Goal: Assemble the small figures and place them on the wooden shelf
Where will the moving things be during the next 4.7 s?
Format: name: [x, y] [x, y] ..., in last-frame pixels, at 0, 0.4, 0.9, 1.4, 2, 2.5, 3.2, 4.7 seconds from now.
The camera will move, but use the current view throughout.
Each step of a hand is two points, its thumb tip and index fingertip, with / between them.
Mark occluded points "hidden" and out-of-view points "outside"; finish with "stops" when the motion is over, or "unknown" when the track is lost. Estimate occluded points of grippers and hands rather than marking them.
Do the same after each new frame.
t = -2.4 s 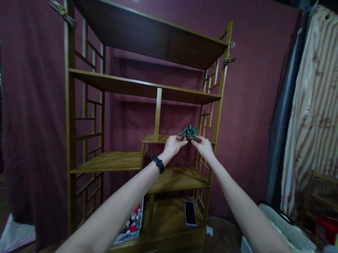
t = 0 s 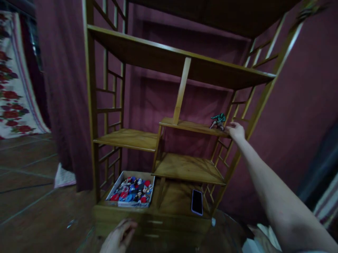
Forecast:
silver jointed figure: hidden hidden hidden [118, 190] [117, 193] [132, 194] [135, 212] [144, 219]
left hand: [131, 234]/[135, 232] [104, 248]/[108, 245] [115, 211]/[117, 209] [119, 198]/[119, 198] [121, 196]/[121, 197] unknown
right hand: [228, 127]/[231, 124] [184, 219]/[183, 211] [159, 229]/[158, 223] [149, 213]/[148, 210] [137, 205]/[135, 204] [138, 201]/[138, 198] [140, 226]/[139, 226] [149, 235]/[147, 235]

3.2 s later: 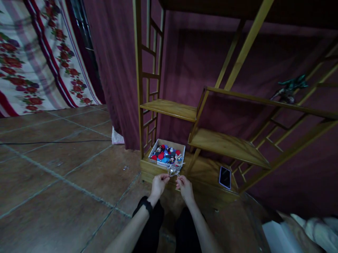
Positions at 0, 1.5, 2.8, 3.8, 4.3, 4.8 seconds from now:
silver jointed figure: [173, 169] [181, 176] [177, 179] [180, 177] [187, 178] [184, 181]
left hand: [170, 178]/[170, 177] [176, 188]/[175, 187] [178, 187]/[175, 188] [177, 190]/[177, 189] [176, 188]/[177, 185] [179, 190]/[178, 190]
right hand: [179, 180]/[177, 180] [186, 188]/[183, 188] [178, 190]/[176, 189] [183, 187]/[181, 186] [188, 186]/[185, 187] [183, 187]/[181, 188]

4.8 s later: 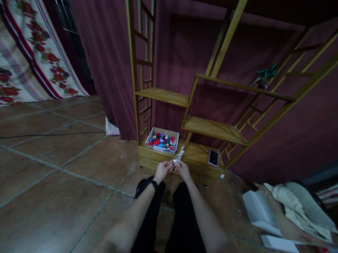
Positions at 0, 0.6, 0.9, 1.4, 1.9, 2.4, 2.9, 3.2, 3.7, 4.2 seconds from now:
silver jointed figure: [177, 159] [173, 157] [174, 157] [172, 157] [171, 158] [171, 157] [173, 157] [173, 156] [171, 156] [175, 156]

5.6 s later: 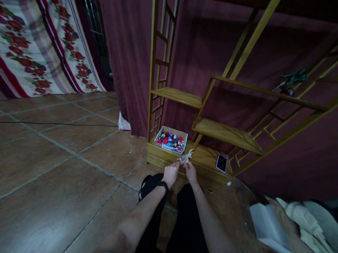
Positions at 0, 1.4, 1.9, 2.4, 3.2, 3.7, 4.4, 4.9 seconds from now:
left hand: [179, 168]/[181, 165] [179, 170]/[181, 169] [178, 162]/[178, 161] [178, 161]/[178, 162] [183, 163]/[182, 163] [184, 163]/[183, 163] [179, 159]/[180, 161] [178, 159]/[179, 162]

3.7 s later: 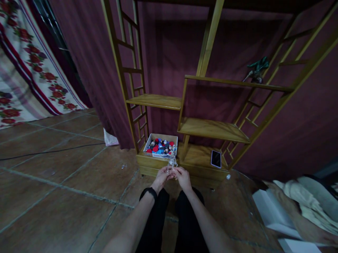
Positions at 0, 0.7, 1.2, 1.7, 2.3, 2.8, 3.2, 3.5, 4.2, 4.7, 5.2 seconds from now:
left hand: [175, 170]/[174, 170] [169, 167]/[171, 169] [167, 167]/[170, 170] [171, 168]/[172, 167] [170, 169]/[171, 169] [170, 169]/[171, 170] [171, 169]/[172, 170] [171, 169]/[172, 170] [171, 169]/[172, 170] [174, 171]/[174, 171] [175, 170]/[175, 171]
right hand: [175, 170]/[172, 169] [174, 171]/[171, 170] [179, 168]/[177, 166] [180, 167]/[178, 168] [180, 167]/[178, 168] [179, 168]/[177, 167] [179, 168]/[178, 166] [179, 167]/[178, 166] [181, 167]/[181, 164] [175, 169]/[175, 167] [178, 167]/[177, 168]

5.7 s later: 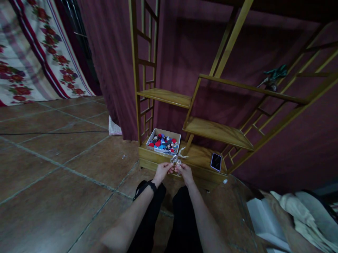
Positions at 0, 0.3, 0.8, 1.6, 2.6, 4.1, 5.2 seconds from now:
left hand: [174, 165]/[174, 168] [174, 166]/[173, 166] [173, 164]/[172, 164] [173, 167]/[171, 170] [173, 168]/[174, 166] [173, 167]/[170, 159] [173, 167]/[172, 165]

